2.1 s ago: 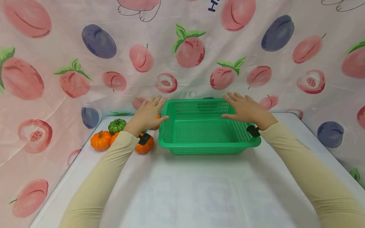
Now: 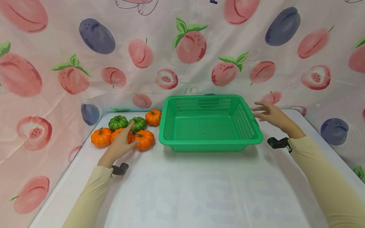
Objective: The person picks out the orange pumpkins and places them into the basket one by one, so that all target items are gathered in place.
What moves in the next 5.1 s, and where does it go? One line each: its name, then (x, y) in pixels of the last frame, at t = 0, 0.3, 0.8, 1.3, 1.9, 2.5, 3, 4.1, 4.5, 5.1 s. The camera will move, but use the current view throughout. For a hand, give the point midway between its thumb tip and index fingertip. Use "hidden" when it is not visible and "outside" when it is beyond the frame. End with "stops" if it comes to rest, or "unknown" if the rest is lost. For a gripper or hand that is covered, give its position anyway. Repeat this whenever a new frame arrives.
left hand: (138, 131) (139, 134) (142, 136) (143, 138) (142, 136) (143, 135) (143, 135) (147, 138) stops
right hand: (254, 108) (253, 114) (253, 118) stops

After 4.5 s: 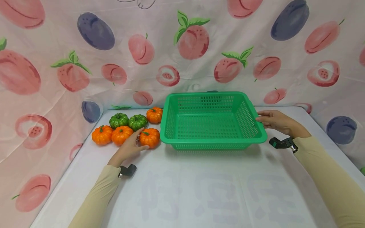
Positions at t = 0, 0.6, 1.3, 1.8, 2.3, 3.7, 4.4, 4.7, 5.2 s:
small orange pumpkin: (149, 138) (149, 138) (149, 138) (146, 134) (139, 124) (156, 99) (174, 96) (181, 96) (192, 96)
left hand: (148, 136) (148, 136) (148, 137) (144, 133) (138, 124) (154, 99) (172, 96) (179, 96) (191, 95)

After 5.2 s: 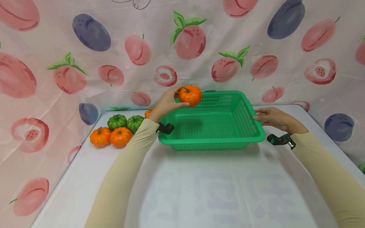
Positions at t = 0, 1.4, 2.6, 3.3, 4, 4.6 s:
small orange pumpkin: (190, 96) (212, 104) (223, 112) (229, 117) (230, 124) (229, 128)
left hand: (189, 95) (211, 102) (222, 110) (228, 115) (229, 122) (229, 125)

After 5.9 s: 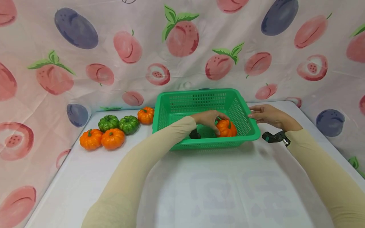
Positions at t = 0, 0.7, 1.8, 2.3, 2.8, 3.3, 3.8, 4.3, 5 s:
left hand: (226, 127) (225, 130) (223, 128) (223, 128) (223, 126) (222, 121) (223, 116) (221, 114) (217, 109)

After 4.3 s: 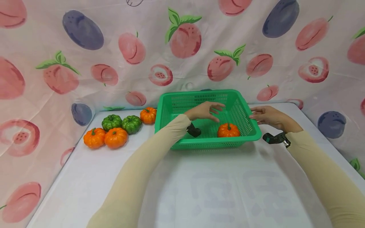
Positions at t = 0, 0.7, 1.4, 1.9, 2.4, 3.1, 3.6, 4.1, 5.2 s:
left hand: (223, 114) (219, 110) (209, 107) (196, 104) (182, 100) (164, 104) (152, 105) unknown

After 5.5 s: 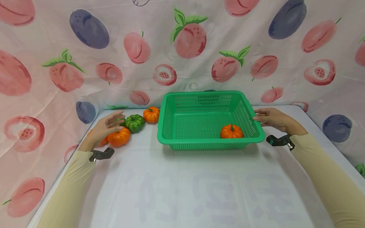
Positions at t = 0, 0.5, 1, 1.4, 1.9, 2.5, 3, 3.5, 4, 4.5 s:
left hand: (125, 119) (121, 123) (120, 125) (120, 126) (120, 128) (121, 130) (120, 131) (119, 132) (120, 132) (121, 134)

